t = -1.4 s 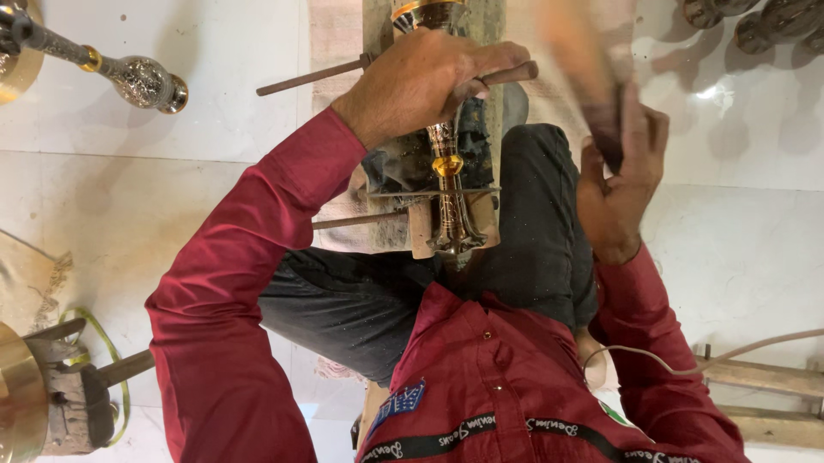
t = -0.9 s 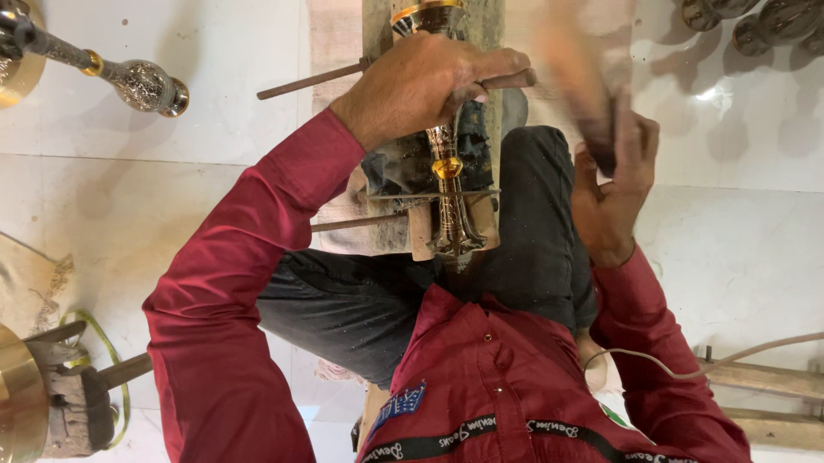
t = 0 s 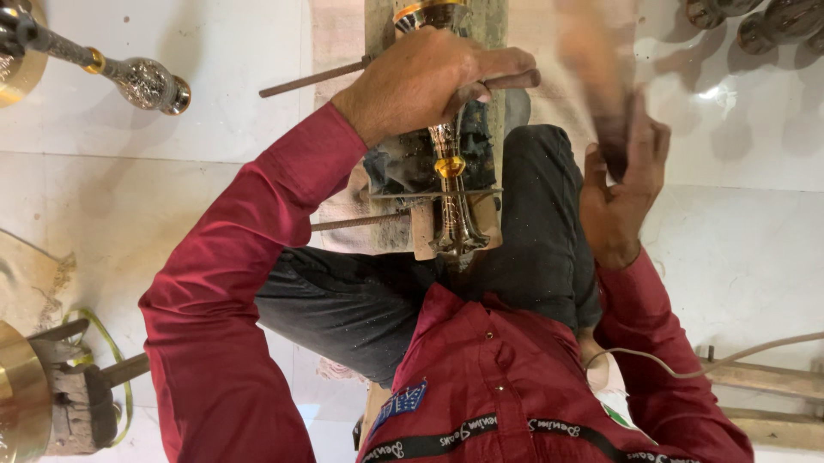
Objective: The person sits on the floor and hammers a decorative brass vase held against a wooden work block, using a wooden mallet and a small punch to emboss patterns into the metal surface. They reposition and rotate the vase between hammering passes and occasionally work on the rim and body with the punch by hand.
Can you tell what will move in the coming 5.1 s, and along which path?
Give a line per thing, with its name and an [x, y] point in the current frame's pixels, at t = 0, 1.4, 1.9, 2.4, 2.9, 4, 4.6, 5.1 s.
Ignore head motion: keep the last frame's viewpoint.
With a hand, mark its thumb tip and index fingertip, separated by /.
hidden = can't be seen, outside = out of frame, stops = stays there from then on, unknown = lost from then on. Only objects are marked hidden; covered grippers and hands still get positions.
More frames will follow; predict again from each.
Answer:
wooden mallet stick: [603, 87] [582, 100] [548, 117] [582, 116] [600, 120] [536, 131] [603, 42] [549, 58]
small metal punch: [497, 82] [496, 77] [495, 89] [494, 88] [499, 87] [466, 58] [455, 79] hidden
left hand: [488, 92]/[532, 58] [487, 82]/[536, 48] [483, 88]/[528, 68] [479, 86]/[532, 68] [478, 86]/[537, 68] [470, 72]/[487, 26] [444, 89]/[454, 54] [438, 101]/[453, 73]
right hand: [598, 155]/[638, 102] [590, 171]/[615, 111] [551, 175]/[567, 117] [595, 162]/[615, 135] [601, 166]/[632, 122] [565, 177]/[579, 123] [624, 90]/[617, 36] [628, 78]/[580, 40]

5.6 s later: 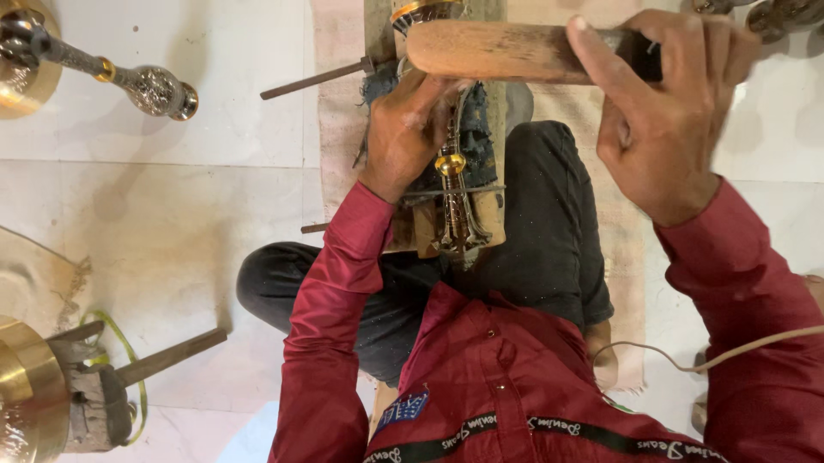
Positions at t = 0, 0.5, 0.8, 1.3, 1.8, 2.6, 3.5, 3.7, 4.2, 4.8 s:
wooden mallet stick: [554, 54] [554, 55] [608, 62] [541, 92] [630, 76] [562, 91] [639, 86] [634, 87] [626, 93] [676, 101]
small metal punch: hidden hidden [467, 71] [466, 62] [483, 72] [484, 61] [501, 68] stops
left hand: [441, 95]/[458, 61] [443, 94]/[463, 52] [445, 90]/[459, 54] [473, 87]/[483, 41] [459, 85]/[511, 41] [479, 77]/[510, 29] [484, 78]/[532, 42] [482, 77]/[531, 45] [477, 74]/[534, 38] [473, 73]/[536, 42]
right hand: [622, 71]/[580, 34] [613, 88]/[589, 37] [607, 97]/[615, 36] [555, 146]/[563, 89] [587, 123]/[617, 80] [574, 141]/[585, 81] [600, 127]/[617, 101] [604, 138]/[630, 95] [605, 137]/[651, 87] [609, 143]/[643, 113]

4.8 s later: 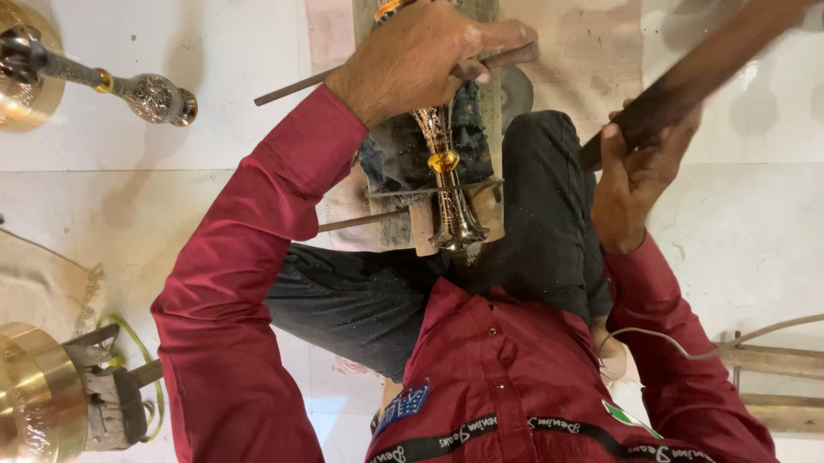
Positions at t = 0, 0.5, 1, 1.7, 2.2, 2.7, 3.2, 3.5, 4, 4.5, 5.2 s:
wooden mallet stick: [682, 84] [535, 106] [536, 105] [556, 72] [565, 56] [636, 57] [543, 81] [584, 57] [601, 23] [615, 21] [621, 35]
small metal punch: [500, 59] [390, 26] [381, 47] [456, 57] [462, 53] [468, 54] [451, 53] [444, 49] [452, 45] [454, 39] [461, 37]
left hand: [468, 65]/[531, 29] [418, 36]/outside [405, 57]/outside [459, 73]/[482, 23] [463, 71]/[486, 17] [467, 71]/[494, 21] [450, 69]/[470, 20] [453, 76]/[457, 10] [452, 70]/[458, 11] [458, 65]/[466, 9] [460, 57]/[467, 4]
right hand: [613, 130]/[647, 98] [545, 157]/[552, 101] [551, 155]/[562, 96] [580, 120]/[581, 62] [600, 101]/[603, 46] [602, 114]/[651, 61] [570, 117]/[559, 69] [604, 79]/[589, 41] [633, 63]/outside [647, 66]/[629, 3] [630, 61]/outside

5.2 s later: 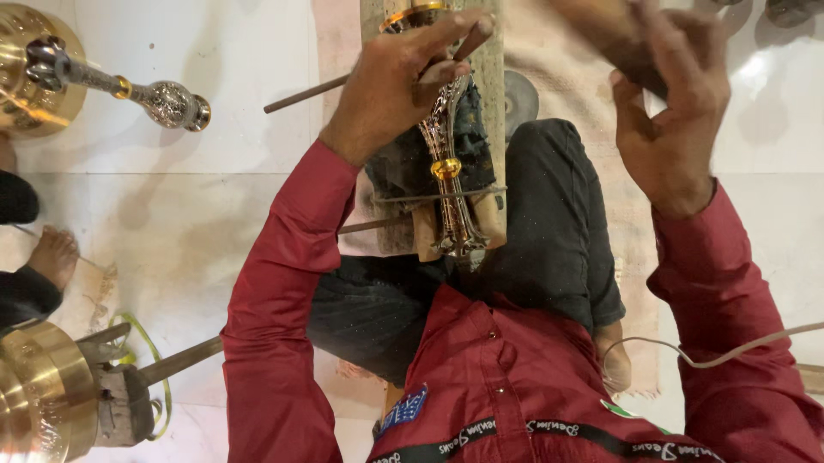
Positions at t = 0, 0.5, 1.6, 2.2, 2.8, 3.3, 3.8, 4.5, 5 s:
wooden mallet stick: [624, 45] [647, 39] [535, 110] [540, 107] [533, 91] [537, 62] [536, 76] [530, 63] [506, 68]
small metal punch: [466, 46] [467, 46] [442, 78] [360, 128] [460, 93] [447, 89] [403, 95] [453, 91] hidden
left hand: [465, 66]/[472, 14] [467, 67]/[477, 9] [458, 101]/[466, 46] [378, 131]/[340, 92] [466, 104]/[482, 64] [460, 105]/[460, 65] [424, 104]/[401, 68] [461, 103]/[464, 58] [448, 110]/[460, 84]
right hand: [634, 71]/[641, 9] [625, 82]/[642, 21] [556, 156]/[558, 101] [547, 166]/[561, 114] [572, 143]/[570, 88] [602, 120]/[584, 65] [594, 116]/[569, 68] [604, 89]/[560, 54] [588, 83]/[546, 45]

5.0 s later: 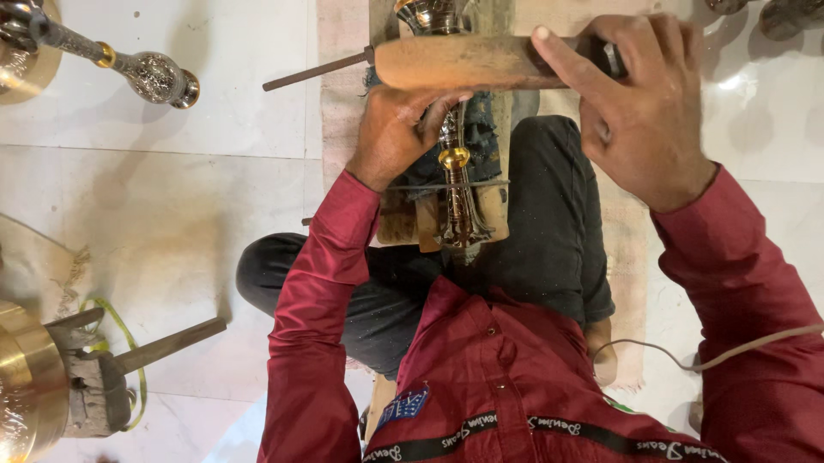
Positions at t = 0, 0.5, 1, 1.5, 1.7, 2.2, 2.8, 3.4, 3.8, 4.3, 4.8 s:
wooden mallet stick: [515, 62] [526, 59] [525, 57] [525, 63] [529, 57] [532, 62] [568, 47] [540, 64] [533, 74] [527, 85] [540, 57]
small metal punch: hidden hidden hidden hidden hidden hidden [469, 78] [432, 74] [406, 71] [441, 73] [440, 97]
left hand: [450, 102]/[464, 76] [456, 99]/[465, 69] [455, 99]/[465, 71] [449, 101]/[464, 75] [454, 98]/[462, 69] [453, 100]/[465, 73] [462, 97]/[478, 61] [449, 99]/[468, 67] [435, 66]/[423, 24] [451, 88]/[449, 49] [433, 95]/[431, 78]
right hand: [594, 82]/[559, 40] [603, 88]/[561, 37] [604, 85]/[566, 45] [603, 86]/[562, 47] [609, 92]/[577, 48] [605, 94]/[573, 48] [609, 100]/[608, 34] [608, 102]/[595, 47] [578, 131]/[579, 72] [563, 140]/[565, 87] [603, 96]/[566, 55]

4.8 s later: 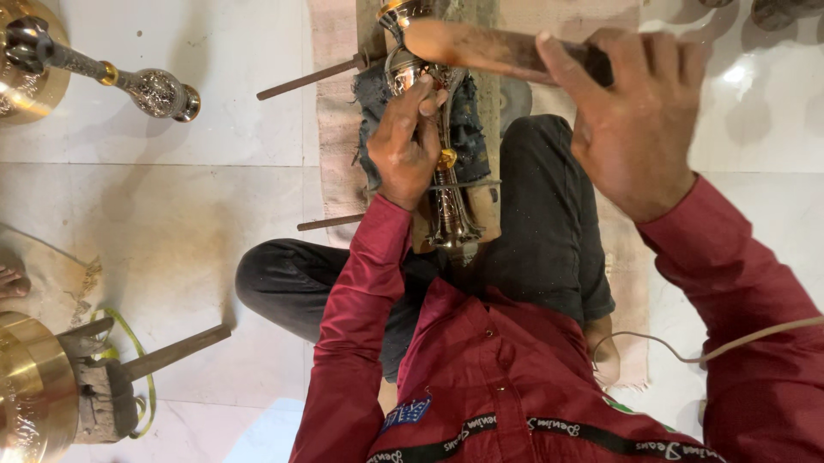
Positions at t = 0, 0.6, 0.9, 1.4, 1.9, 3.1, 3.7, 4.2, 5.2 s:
wooden mallet stick: [528, 57] [477, 88] [476, 100] [484, 101] [494, 97] [549, 91] [517, 131] [473, 261] [501, 237]
small metal punch: [431, 100] hidden hidden hidden hidden hidden [369, 123] [444, 170] [403, 160]
left hand: [425, 99]/[422, 82] [428, 118]/[432, 105] [429, 119]/[431, 110] [427, 122]/[432, 107] [424, 127]/[432, 113] [436, 104]/[450, 88] [384, 121]/[352, 95] [459, 169]/[444, 160] [420, 159]/[397, 138]
right hand: [593, 93]/[553, 54] [559, 98]/[500, 70] [556, 97]/[502, 80] [568, 110]/[526, 82] [581, 108]/[535, 83] [619, 114]/[590, 68] [551, 178]/[546, 134] [488, 235]/[485, 215] [509, 236]/[506, 215]

